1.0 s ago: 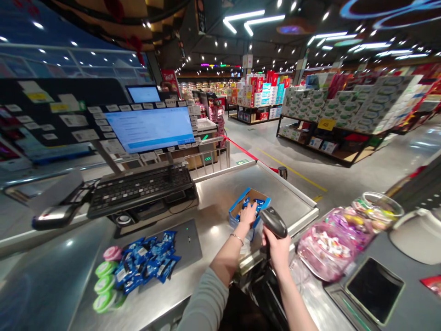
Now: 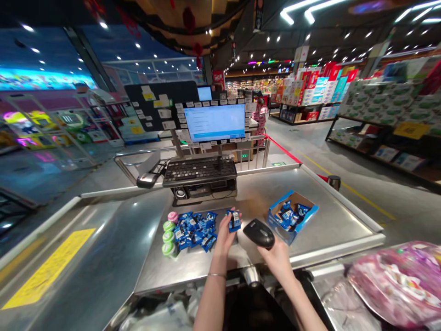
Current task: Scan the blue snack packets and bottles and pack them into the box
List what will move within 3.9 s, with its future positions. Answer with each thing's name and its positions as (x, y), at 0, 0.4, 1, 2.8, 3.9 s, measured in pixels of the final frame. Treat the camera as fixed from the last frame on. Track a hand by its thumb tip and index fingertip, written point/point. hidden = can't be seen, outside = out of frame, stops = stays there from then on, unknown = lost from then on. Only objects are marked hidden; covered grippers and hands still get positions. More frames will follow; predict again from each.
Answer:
black handheld barcode scanner: (259, 234) (255, 235) (258, 235) (331, 222) (256, 234)
blue snack packet: (234, 221) (233, 222) (217, 218) hidden hidden
left hand: (231, 214)/(234, 210) (230, 216)/(233, 210) (222, 214)/(220, 211) (292, 214)/(291, 204) (237, 223)/(233, 215)
right hand: (259, 243)/(258, 234) (257, 246)/(255, 238) (257, 245)/(257, 237) (323, 227)/(322, 232) (259, 244)/(260, 240)

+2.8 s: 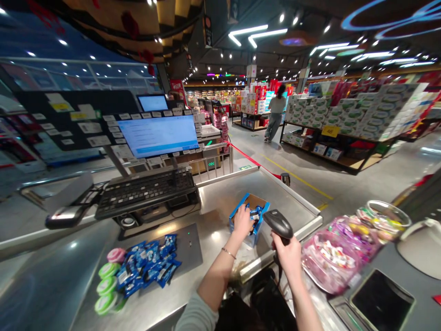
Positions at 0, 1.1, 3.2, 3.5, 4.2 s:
black handheld barcode scanner: (278, 223) (215, 255) (277, 225) (260, 231) (222, 253)
blue snack packet: hidden hidden (255, 212) (235, 221) (202, 241)
left hand: (252, 221)/(251, 211) (195, 247)/(190, 238) (253, 219)/(251, 213) (235, 225)/(233, 215) (201, 248)/(198, 236)
right hand: (272, 231)/(273, 235) (217, 267)/(220, 260) (271, 229)/(272, 237) (253, 240)/(255, 236) (224, 264)/(227, 256)

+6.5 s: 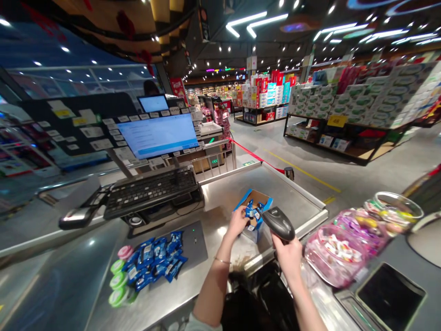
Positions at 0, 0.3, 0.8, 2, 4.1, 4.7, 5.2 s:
black handheld barcode scanner: (279, 223) (254, 233) (230, 242) (214, 249) hidden (227, 246) (224, 246)
blue snack packet: (251, 213) (227, 220) (210, 229) (132, 266) hidden hidden hidden
blue snack packet: hidden hidden hidden hidden (251, 214) (206, 223) (203, 224)
left hand: (248, 219)/(249, 211) (229, 228)/(224, 217) (212, 238)/(207, 227) (134, 274)/(133, 265) (251, 220)/(249, 216) (196, 229)/(197, 226) (193, 230)/(195, 226)
right hand: (272, 231)/(273, 229) (251, 242)/(253, 235) (231, 252)/(233, 249) (210, 260)/(216, 254) unknown

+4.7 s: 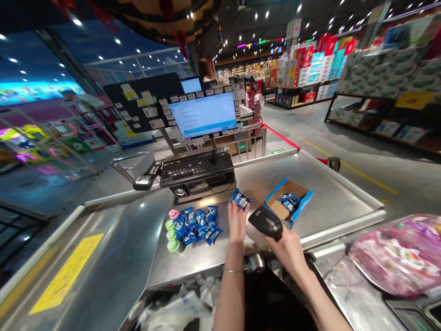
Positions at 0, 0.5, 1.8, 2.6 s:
black handheld barcode scanner: (266, 222) (263, 221) (248, 231) hidden
blue snack packet: (241, 200) (239, 200) (194, 257) (196, 247)
left hand: (234, 202)/(235, 200) (232, 203)/(233, 200) (210, 249)/(207, 239) (285, 198)/(284, 195)
right hand: (271, 235)/(268, 222) (267, 233)/(265, 223) (247, 241)/(247, 237) unknown

